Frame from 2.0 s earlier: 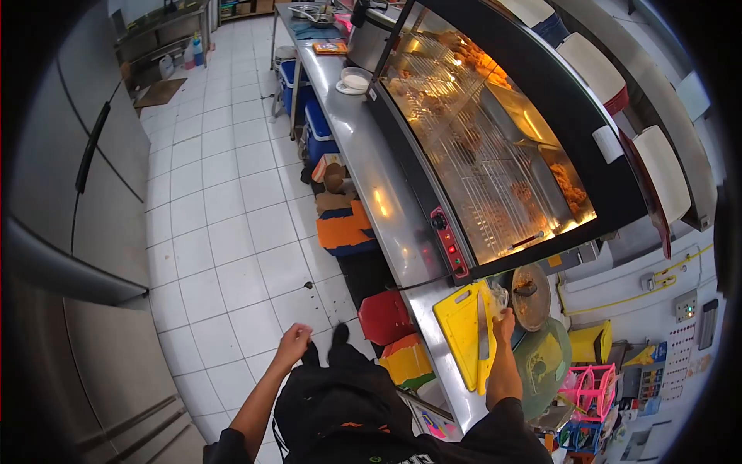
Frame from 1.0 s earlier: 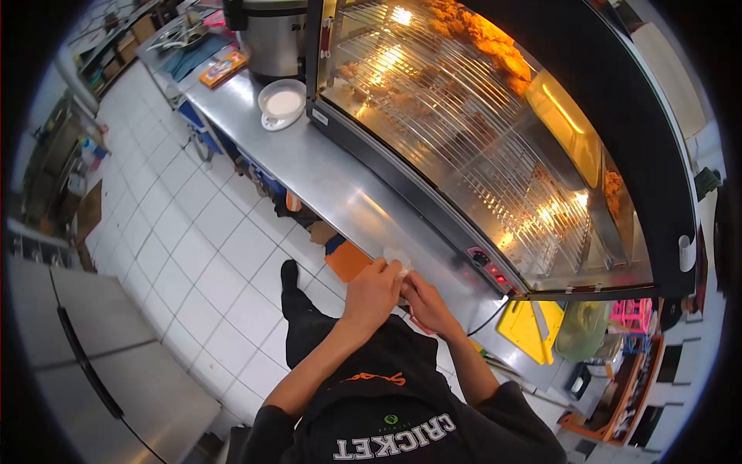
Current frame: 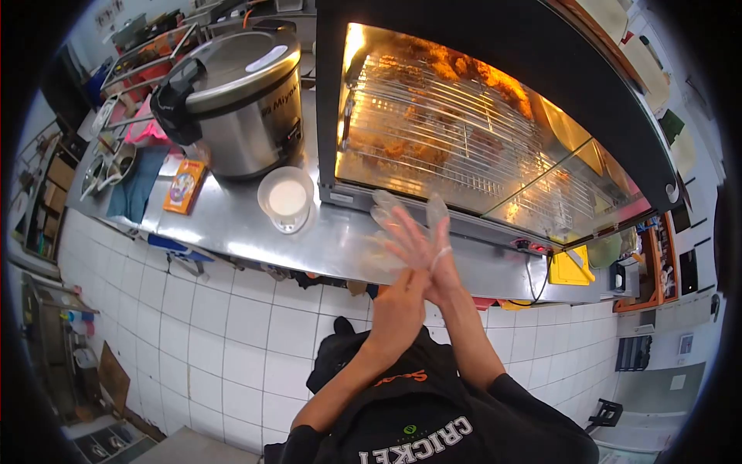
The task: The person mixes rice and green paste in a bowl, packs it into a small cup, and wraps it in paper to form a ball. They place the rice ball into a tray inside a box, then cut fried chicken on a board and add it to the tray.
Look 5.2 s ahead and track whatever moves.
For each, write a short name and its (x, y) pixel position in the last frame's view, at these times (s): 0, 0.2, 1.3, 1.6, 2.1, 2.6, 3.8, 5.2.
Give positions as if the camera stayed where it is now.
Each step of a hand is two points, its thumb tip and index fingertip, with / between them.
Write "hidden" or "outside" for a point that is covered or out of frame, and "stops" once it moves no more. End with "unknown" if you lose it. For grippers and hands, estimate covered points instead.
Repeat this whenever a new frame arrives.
fried chicken piece: hidden hidden (438, 32) (397, 85) (545, 261) (584, 310) (572, 260) (572, 260)
sliding glass door of food warmer: (438, 130) (438, 130) (534, 167) (524, 182) (444, 138) (399, 117) hidden hidden
left hand: (431, 293)/(428, 283) (438, 278)/(434, 265) (463, 171)/(460, 163) (456, 170)/(452, 161) (381, 138)/(378, 139) (341, 127)/(317, 138) (528, 333)/(524, 328) (576, 230)/(571, 233)
right hand: (450, 216)/(400, 210) (460, 202)/(432, 194) (425, 30)/(432, 23) (384, 103)/(386, 79) (540, 286)/(555, 267) (584, 314)/(588, 307) (589, 265)/(588, 253) (588, 263)/(583, 267)

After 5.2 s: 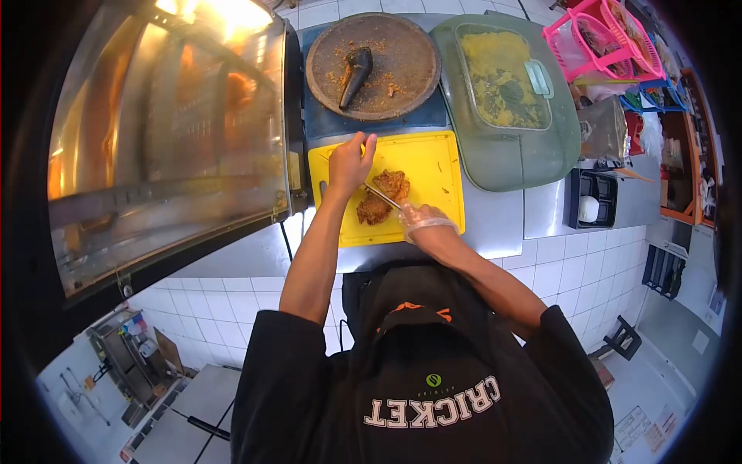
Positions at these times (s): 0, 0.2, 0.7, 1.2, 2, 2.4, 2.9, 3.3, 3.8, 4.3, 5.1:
fried chicken piece: (384, 197) (384, 197) (384, 197) (384, 197) (384, 197) (384, 197) (384, 197) (384, 197) (385, 196) (404, 162) (613, 203)
yellow-handled knife: (385, 198) (399, 192) (402, 196) (414, 189) (390, 212) (386, 206) (378, 213) (432, 166) stops
left hand: (374, 139)/(365, 147) (397, 135)/(384, 142) (410, 141)/(396, 147) (428, 136)/(412, 142) (392, 154)/(380, 159) (380, 154)/(373, 154) (374, 161)/(367, 161) (307, 234)/(322, 235) (294, 283)/(310, 284) (285, 273)/(296, 276) (406, 233)/(414, 239)
right hand: (405, 212)/(407, 213) (419, 209)/(418, 219) (414, 217)/(418, 220) (431, 215)/(433, 215) (410, 228)/(409, 230) (406, 230)/(409, 228) (393, 238)/(398, 234) (435, 197)/(449, 183) (364, 219)/(364, 201) (388, 168)/(396, 166) (626, 201)/(619, 196)

